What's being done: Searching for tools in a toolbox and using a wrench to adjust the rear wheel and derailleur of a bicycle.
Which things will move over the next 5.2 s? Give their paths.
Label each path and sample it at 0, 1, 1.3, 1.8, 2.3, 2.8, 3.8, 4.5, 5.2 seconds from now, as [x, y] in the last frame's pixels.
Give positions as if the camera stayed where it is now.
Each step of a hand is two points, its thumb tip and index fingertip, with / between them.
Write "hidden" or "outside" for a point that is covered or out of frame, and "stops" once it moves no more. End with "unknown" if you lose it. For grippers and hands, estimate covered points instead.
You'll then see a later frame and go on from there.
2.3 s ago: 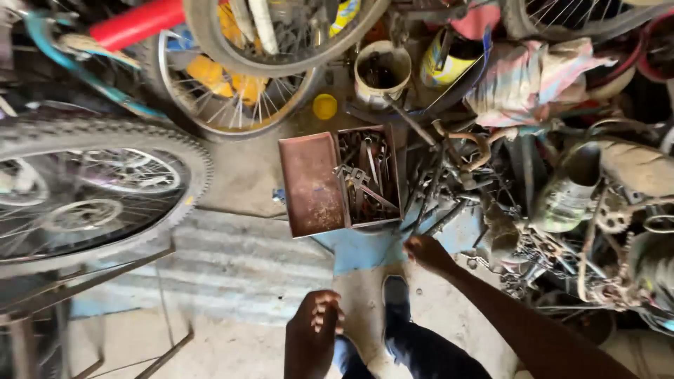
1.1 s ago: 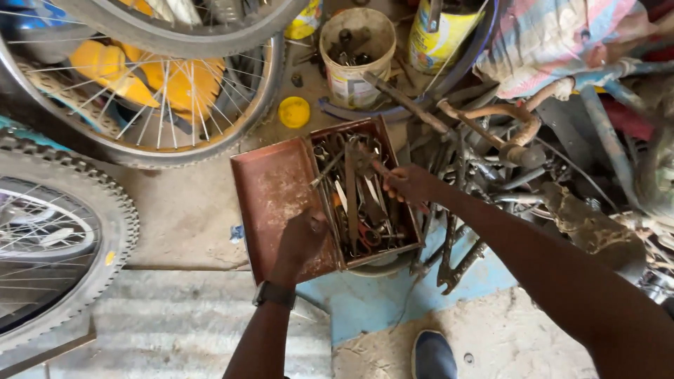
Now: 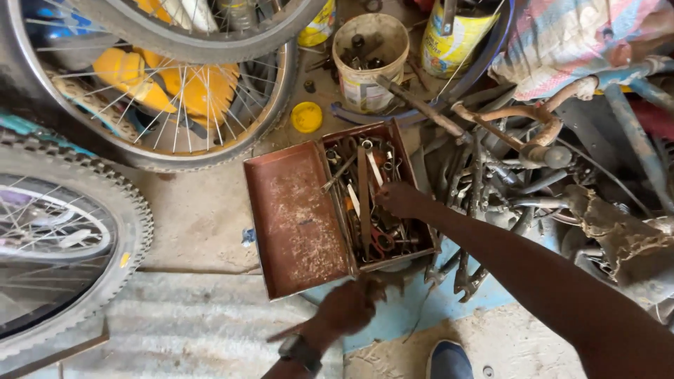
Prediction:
red-handled pipe wrench: [342, 308] [335, 345] stops
steel ring spanner: hidden [394, 196] [382, 212] [299, 232] [261, 248] [302, 233] [275, 242] [310, 245] [249, 261]
long steel ring spanner: hidden hidden hidden [379, 197] [379, 197] [379, 197] [374, 200] [323, 289] [233, 331]
thin T-shaped socket wrench: [339, 174] [339, 174] [339, 174] [339, 174] [330, 211] [333, 225] stops
left hand: [372, 303]/[381, 289] [369, 260]/[367, 249] [368, 229]/[366, 214] [301, 228]/[313, 229] [264, 243]/[282, 247] [307, 225]/[319, 227] [283, 235]/[295, 236] [311, 226]/[332, 238] [256, 230]/[248, 259]
right hand: [371, 197]/[385, 209] [415, 228]/[409, 238] [404, 261]/[392, 266] [365, 210]/[357, 203] [327, 195]/[342, 208] [404, 169]/[398, 170] [371, 185]/[371, 186] [309, 195]/[309, 204] [394, 158]/[392, 156]

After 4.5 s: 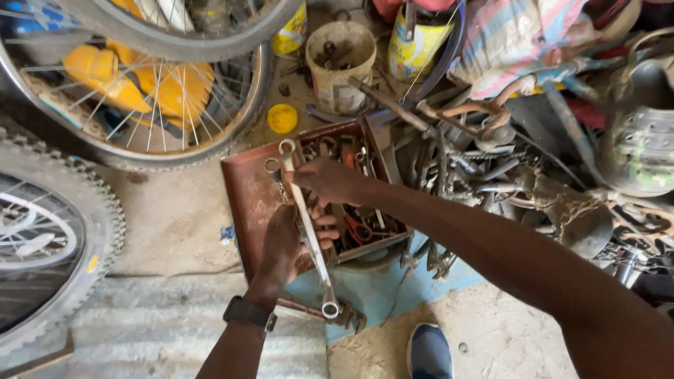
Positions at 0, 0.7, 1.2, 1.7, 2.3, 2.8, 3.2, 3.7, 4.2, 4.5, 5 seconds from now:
steel ring spanner: [292, 219] [218, 241] [227, 241] [252, 232] [282, 209] [322, 230] [300, 272] [318, 322] [301, 321] [287, 309] [322, 293]
long steel ring spanner: [309, 230] [237, 262] [244, 263] [262, 259] [280, 243] [315, 248] [301, 289] [322, 330] [294, 332] [296, 315] [318, 323]
flat rusty metal file: [322, 178] [322, 178] [322, 178] [329, 180] [358, 139] [344, 193] [296, 251] [344, 308] [323, 296] [327, 304] [351, 317]
red-handled scissors: [356, 225] [356, 225] [356, 225] [356, 225] [376, 186] [369, 262] [314, 325] [297, 349] [283, 325] [279, 303] [276, 300]
long dark flat metal tool: [348, 185] [348, 185] [348, 185] [348, 185] [348, 185] [348, 185] [348, 185] [336, 176] [348, 249] [335, 289] [324, 286]
left hand: [292, 201]/[313, 212] [239, 206]/[232, 233] [250, 208]/[244, 232] [270, 205]/[267, 227] [280, 200]/[278, 217] [315, 195]/[316, 214] [302, 234]/[309, 258] [360, 303]/[362, 287] [330, 301]/[323, 296] [332, 299]/[331, 301] [363, 312]/[354, 301]
right hand: [289, 173]/[289, 186] [367, 151]/[365, 150] [313, 189]/[331, 189] [333, 208]/[338, 208] [351, 165]/[355, 157] [327, 243]/[336, 214] [329, 218]/[332, 226] [347, 191]/[347, 190] [370, 294]/[366, 294] [377, 302]/[369, 297] [359, 290]/[353, 286]

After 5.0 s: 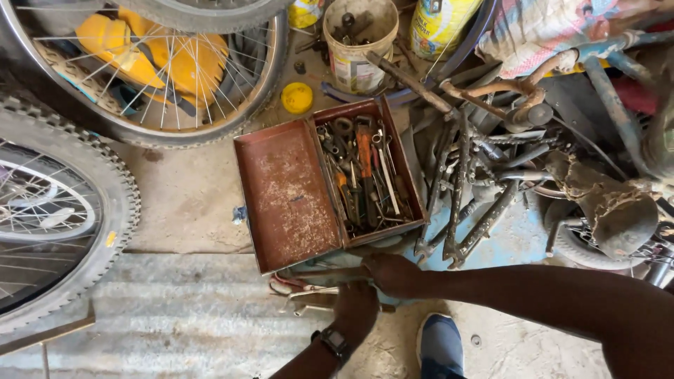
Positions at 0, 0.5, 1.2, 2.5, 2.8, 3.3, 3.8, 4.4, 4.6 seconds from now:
long steel ring spanner: [330, 310] [339, 328] stops
flat rusty metal file: [363, 305] [352, 315] stops
long dark flat metal tool: [337, 274] [369, 276] stops
slim silver ring spanner: [386, 176] [383, 168] [360, 170] [324, 233] [348, 266] [354, 295] [353, 292] [372, 290] [372, 290]
chrome socket wrench: hidden hidden hidden [351, 178] [355, 175] [366, 134] [350, 270] [362, 270] [362, 270]
left hand: [375, 300]/[367, 289] [349, 275]/[347, 264] [338, 245]/[334, 240] [290, 263]/[294, 279] [304, 295]/[312, 293] [325, 301]/[328, 306] [310, 286]/[318, 282] [304, 266]/[312, 265] [303, 270]/[308, 266]
right hand: [373, 278]/[366, 274] [386, 187]/[392, 193] [349, 159]/[340, 169] [347, 184]/[340, 159] [350, 178]/[344, 166] [379, 125]/[375, 123] [356, 256]/[360, 255] [361, 176]/[363, 187] [363, 191]/[368, 176]

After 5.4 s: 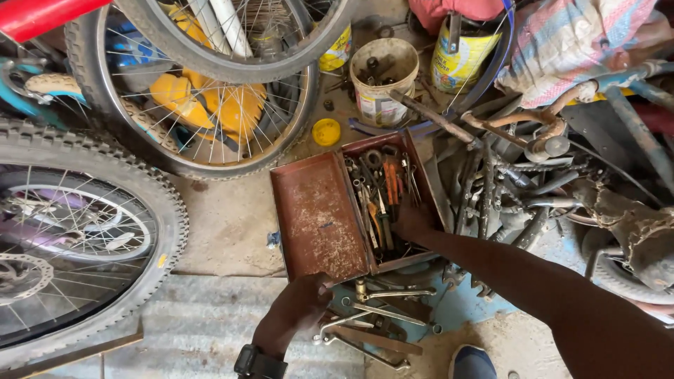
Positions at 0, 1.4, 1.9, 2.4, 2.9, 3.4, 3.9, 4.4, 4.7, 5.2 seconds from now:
orange pipe wrench: [393, 189] [364, 307] [373, 317] [379, 295] stops
dark-handled screwdriver: hidden [387, 224] [387, 224] [387, 224] [385, 221] [394, 201] [393, 292] [395, 308] stops
orange-handled pliers: [374, 216] [374, 216] [374, 216] [374, 216] [374, 216] [374, 216] [374, 216] [374, 212] [373, 210] [403, 180]
silver locking pliers: hidden hidden hidden hidden hidden hidden hidden [373, 235] [373, 232] [388, 162]
left hand: [332, 292]/[334, 285] [329, 254]/[331, 249] [344, 276]/[346, 274] [343, 270]/[347, 262] [350, 243]/[356, 237] [358, 237]/[361, 232] [353, 228]/[355, 227] [347, 238]/[349, 234] [347, 240]/[348, 238] [360, 236]/[350, 221]
right hand: [391, 226]/[404, 193] [402, 326]/[402, 313] [413, 327]/[377, 296] [401, 213]/[403, 211] [392, 213]/[387, 190] [394, 186]/[398, 185] [384, 288]/[372, 284] [365, 215]/[376, 210] [368, 216]/[379, 217] [400, 191]/[399, 186]

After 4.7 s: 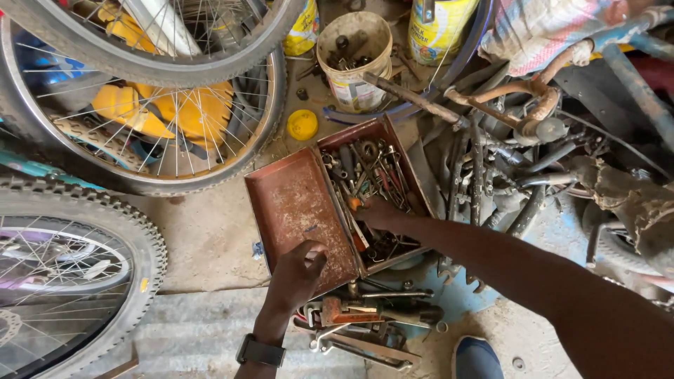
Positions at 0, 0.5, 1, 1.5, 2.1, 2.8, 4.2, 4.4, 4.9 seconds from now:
orange-handled pliers: [356, 207] [378, 179] [334, 302] [363, 335] [383, 340] stops
silver locking pliers: [358, 232] [361, 161] [343, 283] [397, 317] hidden hidden hidden hidden hidden
slim angled steel wrench: hidden [352, 213] [352, 213] [352, 213] [349, 275] [343, 295] hidden hidden hidden
chrome ratchet with dark grip: [351, 171] [351, 171] [351, 171] [351, 171] [351, 171] [351, 189] [356, 312] [353, 311] [375, 321]
left hand: [324, 254]/[327, 249] [338, 249]/[328, 230] [356, 293]/[347, 297] [379, 322]/[386, 299] [334, 230]/[341, 237] [334, 312]/[338, 328] [428, 372]/[421, 352] [387, 357]/[389, 350] [364, 319]/[360, 314]
right hand: [351, 215]/[364, 214] [377, 192]/[377, 184] [372, 245]/[370, 247] [371, 252]/[382, 256] [361, 305]/[340, 283] [353, 231]/[362, 215] [385, 318]/[386, 309] [388, 332]/[375, 307] [384, 256]/[392, 255]

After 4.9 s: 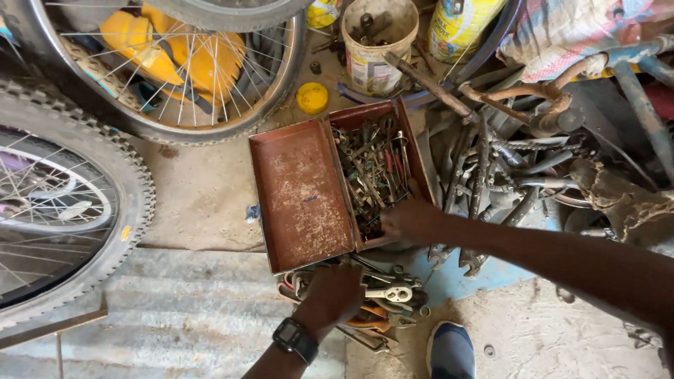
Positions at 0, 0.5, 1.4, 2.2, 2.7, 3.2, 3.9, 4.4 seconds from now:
left hand: [361, 285]/[356, 281] [370, 224]/[371, 222] [388, 208]/[386, 199] [380, 193]/[386, 188] [378, 182]/[375, 187] [357, 148]/[358, 146] [364, 152]/[369, 151] [382, 220]/[381, 207]
right hand: [384, 231]/[392, 231] [417, 149]/[429, 158] [415, 170]/[428, 169] [416, 168]/[433, 168] [419, 171]/[431, 171] stops

